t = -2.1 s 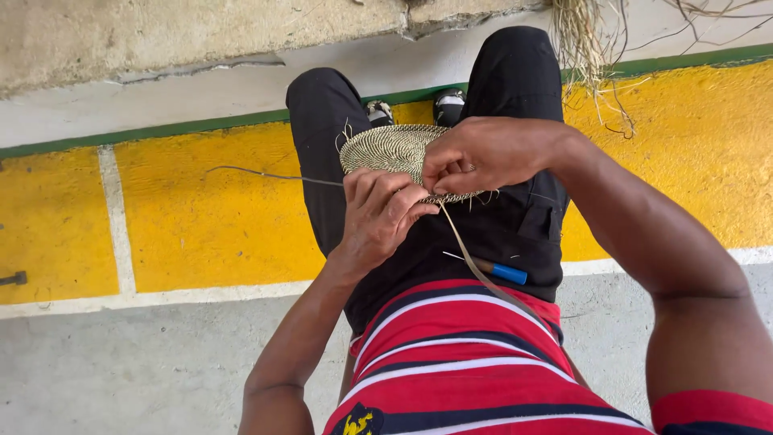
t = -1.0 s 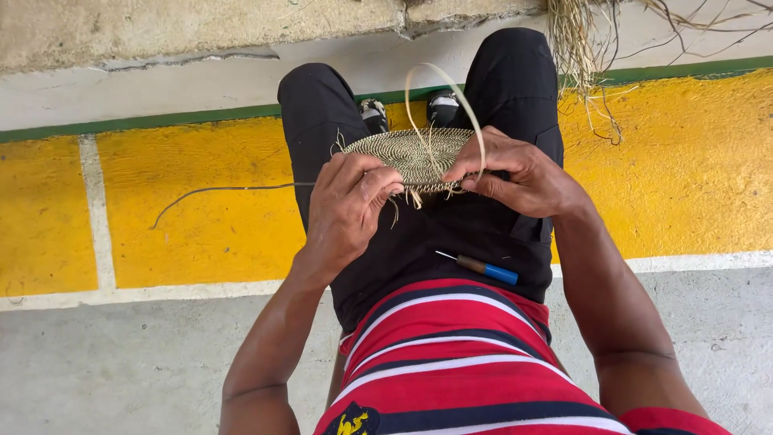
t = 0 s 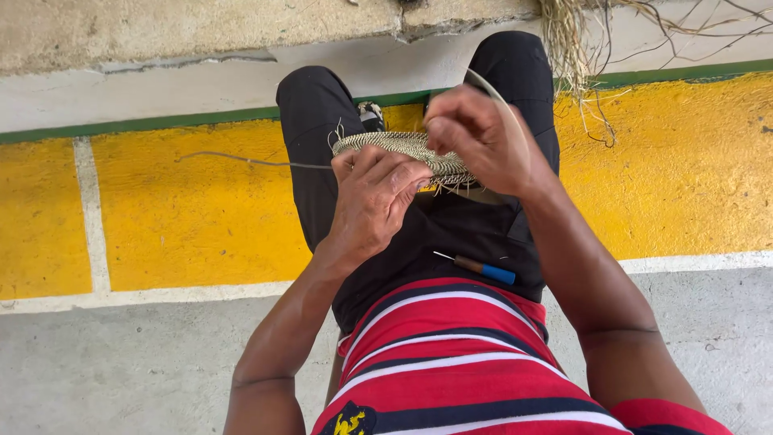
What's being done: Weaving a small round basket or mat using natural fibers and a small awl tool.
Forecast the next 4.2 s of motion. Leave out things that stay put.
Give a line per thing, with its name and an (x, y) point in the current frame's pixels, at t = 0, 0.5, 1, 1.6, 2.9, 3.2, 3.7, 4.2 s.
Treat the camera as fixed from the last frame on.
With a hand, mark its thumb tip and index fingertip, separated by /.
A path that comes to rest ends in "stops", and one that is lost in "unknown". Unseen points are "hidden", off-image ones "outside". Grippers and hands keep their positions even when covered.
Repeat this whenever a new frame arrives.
pale fiber weaving strand: (481, 80) (540, 220) (491, 258) (418, 141) hidden (465, 15) outside (466, 24)
left hand: (423, 182)/(430, 173) (420, 186)/(441, 167) (432, 190)/(449, 176) (423, 180)/(437, 163) (424, 178)/(421, 152) (425, 180)/(413, 153) stops
right hand: (432, 131)/(429, 127) (453, 151)/(448, 142) (445, 43)/(457, 61) (420, 27)/(441, 54) unknown

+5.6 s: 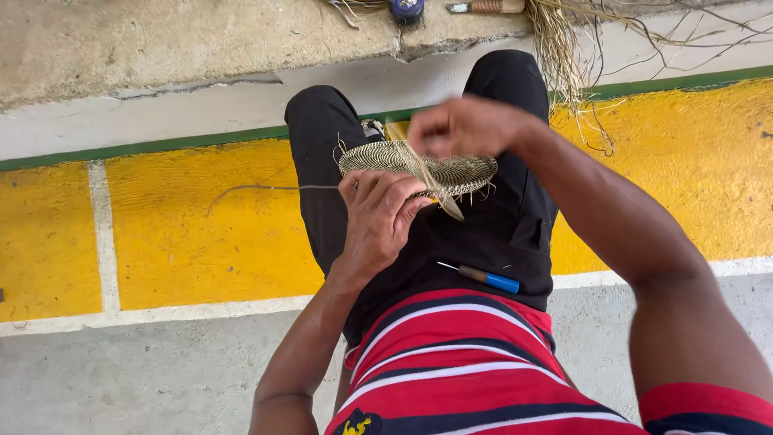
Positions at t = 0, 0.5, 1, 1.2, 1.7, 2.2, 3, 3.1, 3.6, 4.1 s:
small round woven basket: (417, 168) (414, 163) (417, 163) (423, 162) (423, 152) (420, 158) stops
pale fiber weaving strand: (425, 172) (450, 120) (410, 57) (399, 96) (397, 85) (412, 70) (445, 35) (484, 3) (479, 37) (498, 204)
left hand: (429, 199)/(422, 181) (426, 186)/(422, 169) (427, 184)/(423, 168) (432, 184)/(429, 170) (429, 177)/(436, 158) (428, 181)/(425, 152) (429, 186)/(427, 154) (429, 186)/(426, 155) (428, 188)/(427, 160) (427, 193)/(428, 172)
right hand: (426, 141)/(423, 141) (408, 140)/(405, 145) (414, 115)/(407, 137) (405, 113)/(421, 129) (392, 57)/(406, 71) unknown

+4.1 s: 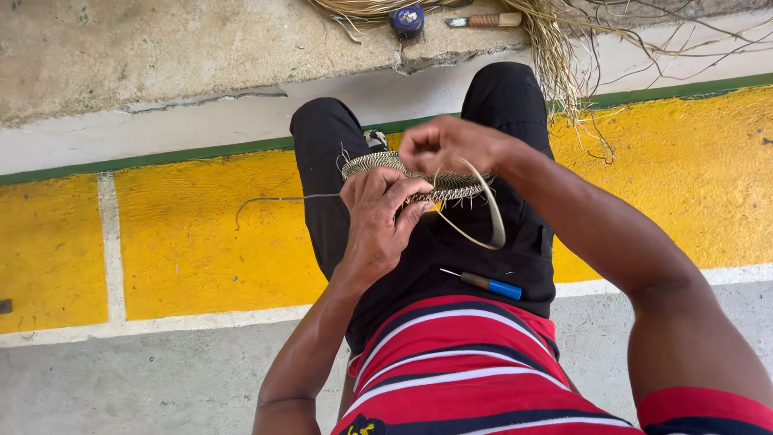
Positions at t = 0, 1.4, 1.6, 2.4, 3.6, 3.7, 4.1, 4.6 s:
pale fiber weaving strand: (496, 217) hidden hidden (436, 13) (433, 111) (412, 131) (420, 115) (390, 78)
thin dark rim strand: (280, 198) (275, 194) (270, 196) (278, 198) (285, 195) (286, 193) (288, 202) (262, 195)
left hand: (427, 207)/(428, 187) (426, 199)/(419, 169) (428, 191)/(421, 165) (431, 194)/(419, 165) (431, 205)/(422, 185) (432, 206)/(425, 185) (431, 208)/(422, 189) (424, 212)/(398, 166)

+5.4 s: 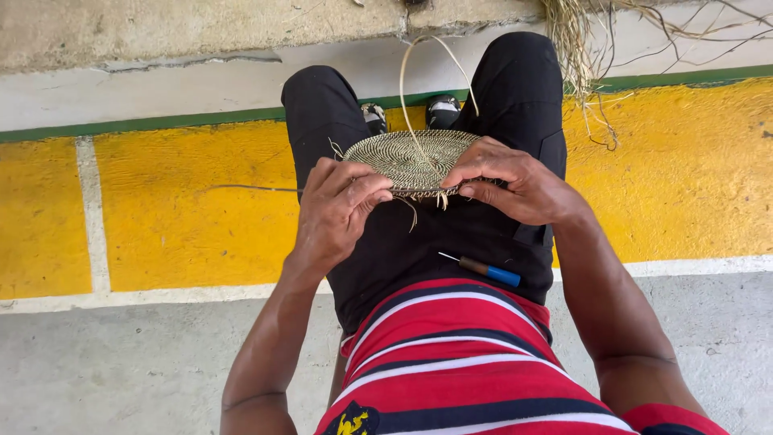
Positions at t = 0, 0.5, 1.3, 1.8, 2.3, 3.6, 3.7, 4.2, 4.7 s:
pale fiber weaving strand: (418, 40) (424, 28) (398, 34) (426, 59) (448, 123) (507, 27) (505, 28) (515, 64) (508, 99)
thin dark rim strand: (260, 187) (207, 134) (252, 179) (267, 183) (270, 157) (262, 157) (262, 160) (259, 157) (258, 153)
left hand: (391, 194)/(390, 178) (393, 171)/(392, 158) (424, 203)/(428, 191) (431, 192)/(436, 178) (438, 192)/(441, 179) (430, 184)/(443, 161) stops
right hand: (462, 195)/(446, 183) (462, 177)/(442, 153) (452, 183)/(462, 173) (434, 149)/(429, 152) (426, 149)/(421, 146) (469, 172)/(472, 162) (468, 172)/(472, 161) (457, 175)/(466, 168) (446, 186)/(450, 173)

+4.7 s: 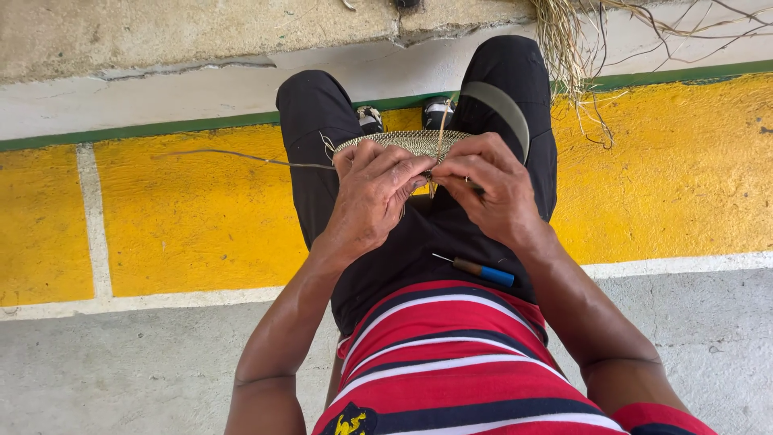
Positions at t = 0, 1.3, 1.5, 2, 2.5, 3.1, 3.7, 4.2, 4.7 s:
pale fiber weaving strand: (498, 97) (457, 169) (455, 166) (407, 81) (425, 59) (463, 15) (461, 30) (480, 95) (473, 247)
thin dark rim strand: (251, 156) (267, 169) (273, 166) (269, 171) (259, 163) (230, 150) (224, 152) (235, 153) (262, 185)
left hand: (424, 183)/(434, 162) (423, 178)/(440, 160) (426, 181)/(441, 163) (424, 179)/(436, 167) (427, 172)/(427, 152) (430, 183)/(427, 152) (431, 186)/(429, 154) (428, 191)/(430, 163) (426, 212)/(432, 181)
right hand: (439, 184)/(442, 171) (434, 136)/(427, 135) (417, 115)/(429, 122) outside unknown

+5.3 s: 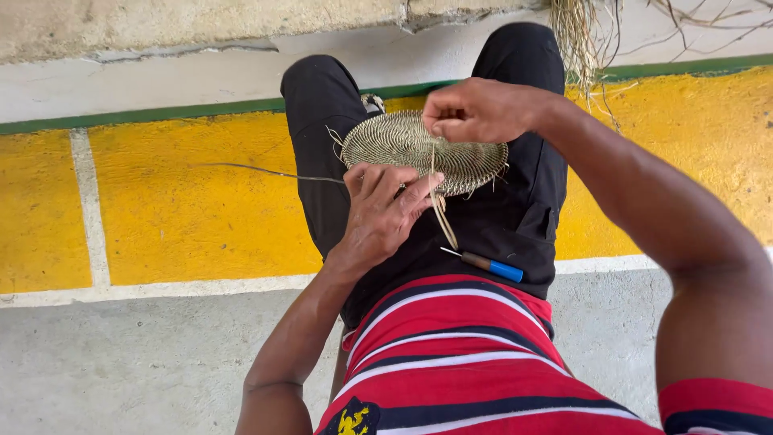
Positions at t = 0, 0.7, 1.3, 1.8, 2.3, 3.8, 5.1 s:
small round woven basket: (424, 153) (432, 142) (434, 137) (435, 135) (422, 145) stops
pale fiber weaving strand: (434, 181) (425, 135) (409, 107) (469, 28) (480, 22) (495, 239) (436, 193)
thin dark rim strand: (268, 172) (269, 145) (279, 152) (262, 149) (259, 144) (249, 146) (271, 151)
left hand: (436, 208)/(441, 177) (435, 194)/(442, 171) (439, 183)/(444, 163) (436, 176)/(432, 150) (437, 182)/(432, 155) (434, 189)/(435, 163) (431, 185)/(432, 164)
right hand: (438, 147)/(438, 144) (430, 80)/(442, 100) (402, 16)/(416, 27) (492, 5)/outside (458, 163)/(458, 155) (452, 176)/(445, 164) (424, 138)/(414, 135)

